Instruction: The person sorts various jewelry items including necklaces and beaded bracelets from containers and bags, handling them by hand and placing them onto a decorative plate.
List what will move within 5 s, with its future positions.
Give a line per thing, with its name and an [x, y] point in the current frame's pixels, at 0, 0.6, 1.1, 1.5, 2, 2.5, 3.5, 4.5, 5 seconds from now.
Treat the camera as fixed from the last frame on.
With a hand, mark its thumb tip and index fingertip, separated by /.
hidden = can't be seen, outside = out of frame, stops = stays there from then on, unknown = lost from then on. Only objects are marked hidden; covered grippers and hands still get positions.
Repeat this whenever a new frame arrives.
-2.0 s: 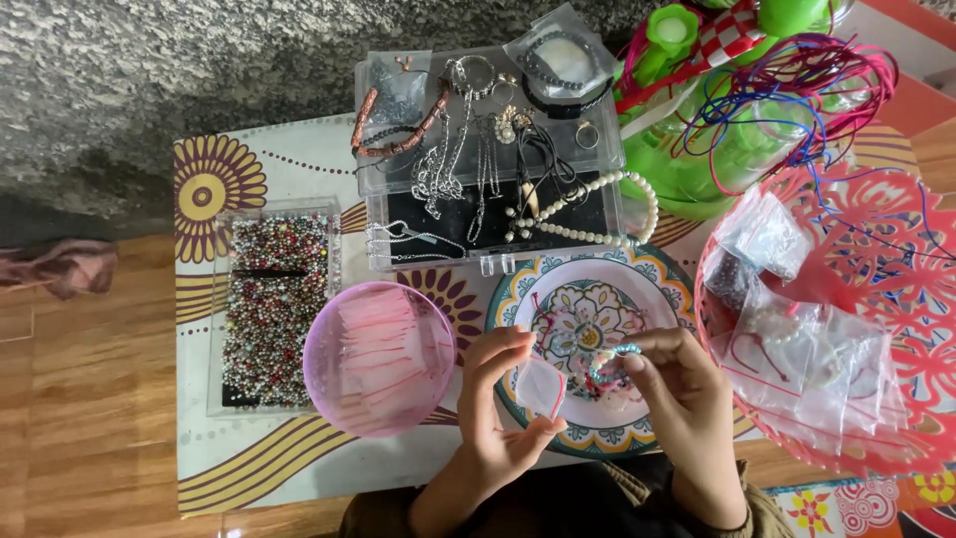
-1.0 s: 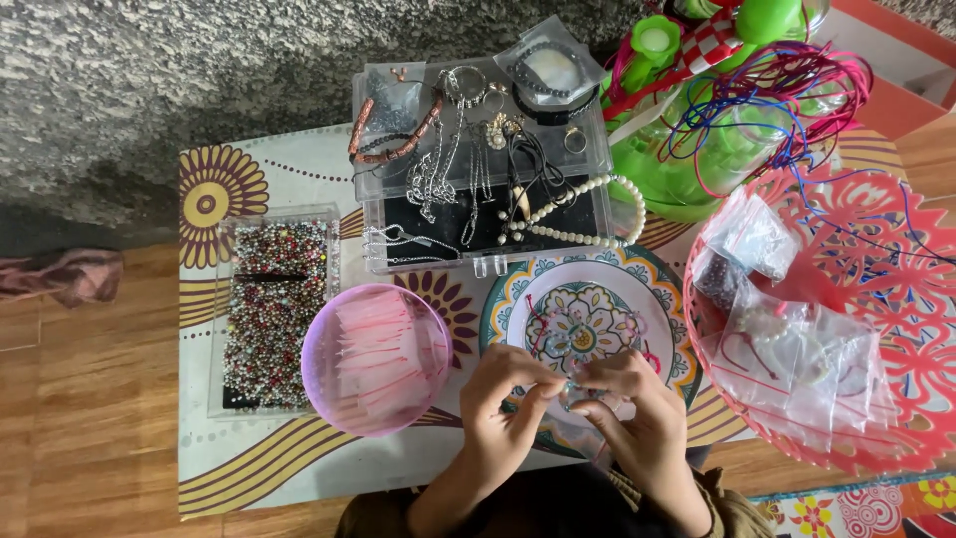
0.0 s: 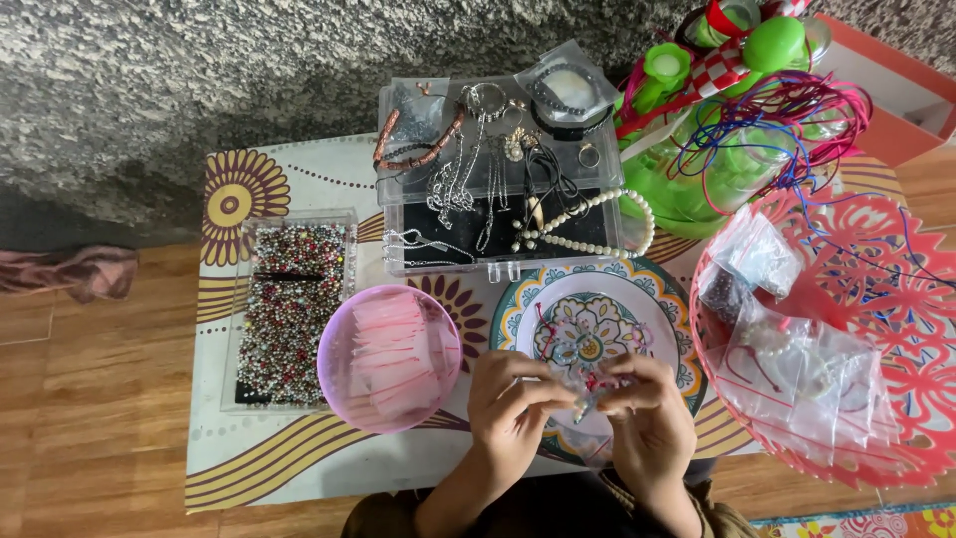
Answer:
small clear zip bag with red seal: [583, 421] [566, 407] [567, 409] [580, 431] [565, 423] stops
light blue beaded bracelet: [583, 403] [595, 461] [602, 469] [592, 405] [576, 408] [572, 410] [588, 393] [599, 424] [617, 434]
left hand: [572, 391]/[570, 391] [603, 432]/[601, 422] [603, 452]/[599, 434] [567, 389]/[561, 390] [545, 396]/[544, 411] [543, 404]/[535, 405] [565, 388]/[550, 387] [562, 391]/[569, 392] [587, 415]/[580, 408]
right hand: [597, 399]/[605, 407] [596, 421]/[602, 425] [583, 434]/[592, 380] [610, 420]/[601, 367] [663, 377]/[603, 368] [657, 367]/[601, 366] [596, 408]/[606, 391] [588, 429]/[617, 413] [591, 419]/[635, 430]

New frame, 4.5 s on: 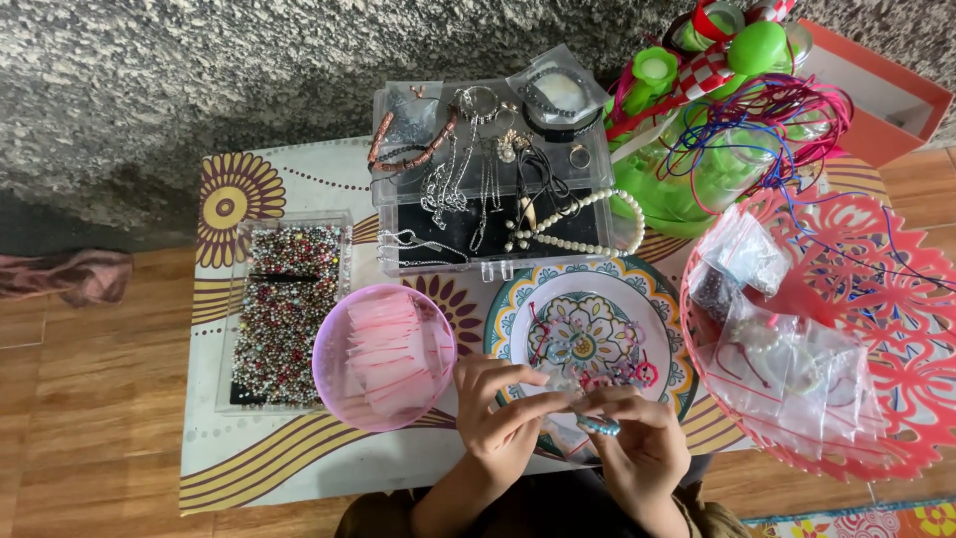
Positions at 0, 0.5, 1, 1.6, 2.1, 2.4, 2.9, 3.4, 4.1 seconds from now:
small clear zip bag with red seal: [565, 420] [566, 420] [567, 424] [575, 430] [582, 436] [593, 420] [586, 432] stops
light blue beaded bracelet: [596, 424] [614, 435] [607, 450] [594, 385] [623, 384] [645, 389] [645, 420] [643, 421] [643, 453]
left hand: [559, 392]/[566, 393] [584, 416]/[577, 408] [577, 418]/[568, 424] [582, 397]/[577, 384] [564, 457]/[605, 387] [585, 447]/[606, 405] [574, 476]/[614, 416] [569, 480]/[605, 414] [608, 491]/[623, 378]
right hand: [585, 430]/[613, 414] [588, 419]/[631, 430] [581, 438]/[622, 445] [607, 405]/[608, 387] [614, 400]/[627, 374] [636, 403]/[651, 371] [643, 434]/[639, 408] [645, 437]/[649, 389] [657, 465]/[664, 434]

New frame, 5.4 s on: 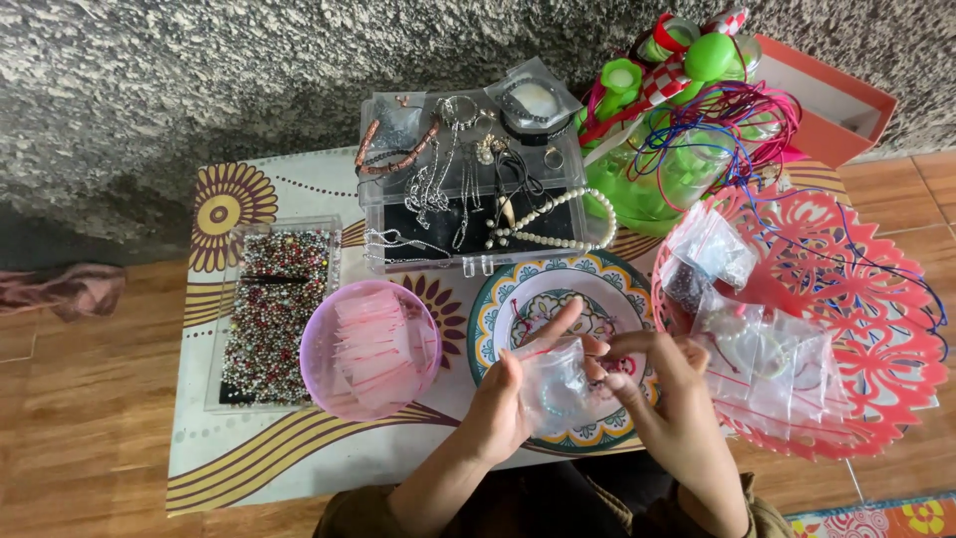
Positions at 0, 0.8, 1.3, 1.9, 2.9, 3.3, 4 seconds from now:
small clear zip bag with red seal: [554, 389] [577, 362] [583, 364] [573, 361] [577, 366] stops
light blue beaded bracelet: [562, 396] [577, 370] hidden hidden hidden hidden hidden
left hand: [504, 355]/[577, 305] [553, 357]/[546, 358] [565, 358]/[558, 359] [569, 357]/[561, 356] [561, 361]/[554, 360] [564, 366]/[558, 364] [565, 368]/[558, 366]
right hand: [603, 383]/[610, 353] [593, 382]/[600, 358] [603, 365]/[606, 361] [589, 368]/[594, 366] [587, 371]/[588, 363] [575, 376]/[581, 370] [578, 380]/[582, 373]

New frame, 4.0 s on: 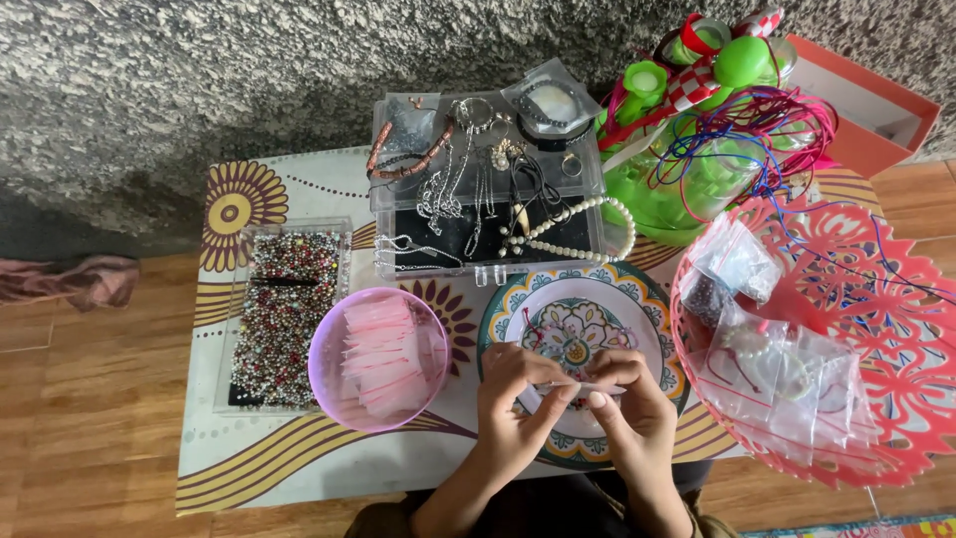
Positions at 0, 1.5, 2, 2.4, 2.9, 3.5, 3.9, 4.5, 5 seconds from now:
small clear zip bag with red seal: [583, 393] [618, 400] [793, 381] [803, 373] [790, 369] [808, 392] stops
light blue beaded bracelet: hidden [613, 381] [790, 362] [800, 357] [788, 355] [817, 372] stops
left hand: [575, 388]/[568, 386] [607, 399]/[642, 378] [756, 431]/[821, 376] [763, 414]/[796, 361] [777, 424]/[794, 363] [589, 411]/[579, 352] [360, 426]/[358, 381] [339, 379]/[341, 340] [361, 369]/[348, 335]
right hand: [588, 398]/[593, 391] [661, 434]/[654, 422] [806, 464]/[805, 448] [795, 446]/[811, 401] [813, 426]/[819, 376] [620, 426]/[626, 369] [453, 415]/[418, 384] [400, 375]/[366, 330] [383, 346]/[379, 337]

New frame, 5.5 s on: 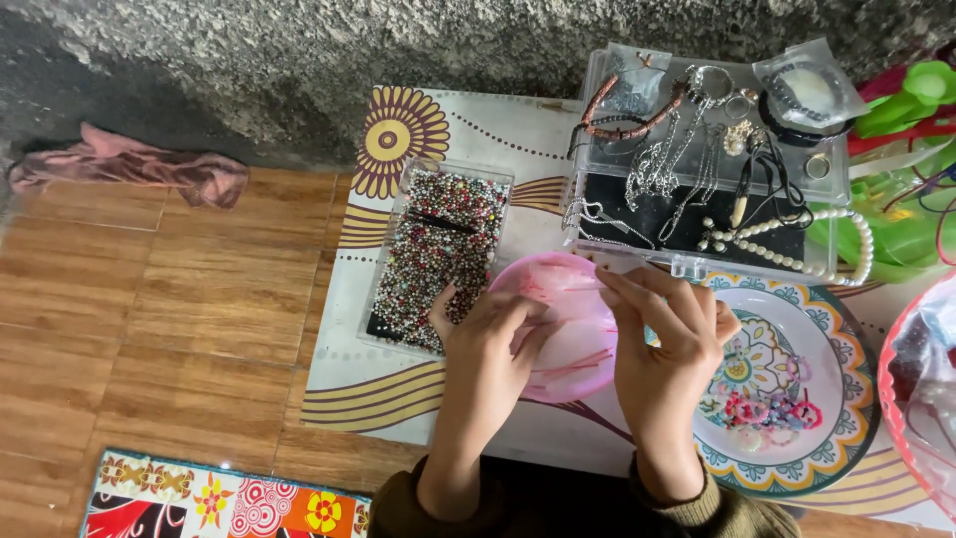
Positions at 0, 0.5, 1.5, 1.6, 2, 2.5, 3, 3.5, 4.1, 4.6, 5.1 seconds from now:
small clear zip bag with red seal: [575, 293] [685, 302] [828, 407] [827, 416] [764, 399] [742, 394] [730, 394] [723, 385] [742, 409] [758, 464] [742, 477]
tangled pink cord bracelets with beads: [771, 411] [771, 411] [771, 411] [771, 411] [771, 411] [771, 411] [771, 411] [767, 398] [761, 383] [762, 419] [773, 423]
left hand: [551, 326]/[546, 320] [558, 317]/[566, 287] [871, 436]/[848, 364] [864, 444]/[843, 368] [776, 404]/[804, 405] [769, 406]/[761, 388] [761, 415]/[729, 358] [746, 406]/[725, 345] [761, 423]/[760, 393] [782, 480]/[776, 457] [768, 487]/[769, 472]
right hand: [605, 296]/[599, 275] [730, 306]/[739, 304] [878, 438]/[888, 406] [918, 457]/[920, 434] [917, 455]/[933, 442] [888, 446]/[915, 420] [863, 422]/[876, 403] [718, 369]/[730, 345] [799, 384]/[799, 369] [781, 423]/[782, 413] [820, 431]/[799, 422]

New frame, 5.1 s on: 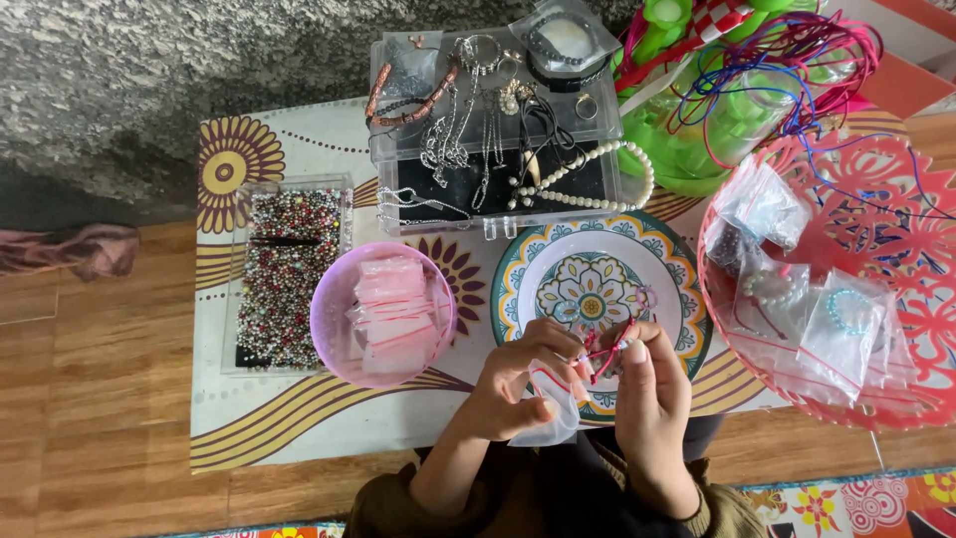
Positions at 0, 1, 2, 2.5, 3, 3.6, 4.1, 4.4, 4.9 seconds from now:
small clear zip bag with red seal: [548, 408] [578, 393] [601, 398] [607, 405] [578, 416] [530, 381] [532, 380] [540, 393] [553, 371]
tangled pink cord bracelets with beads: [602, 350] [599, 346] [601, 344] [616, 344] [628, 347] [608, 350] stops
left hand: [561, 411]/[578, 397] [593, 403]/[591, 374] [612, 395]/[613, 375] [620, 414]/[622, 390] [596, 414]/[604, 392] [492, 353]/[581, 337] [489, 359]/[580, 345] [500, 366]/[589, 356] [548, 402]/[577, 323]
right hand: [635, 346]/[618, 344] [606, 346]/[608, 341] [599, 351]/[599, 353] [645, 334]/[649, 336] [706, 331]/[694, 325] [635, 317]/[632, 317] [612, 360]/[606, 329] [623, 363]/[616, 326] [632, 362]/[623, 330]

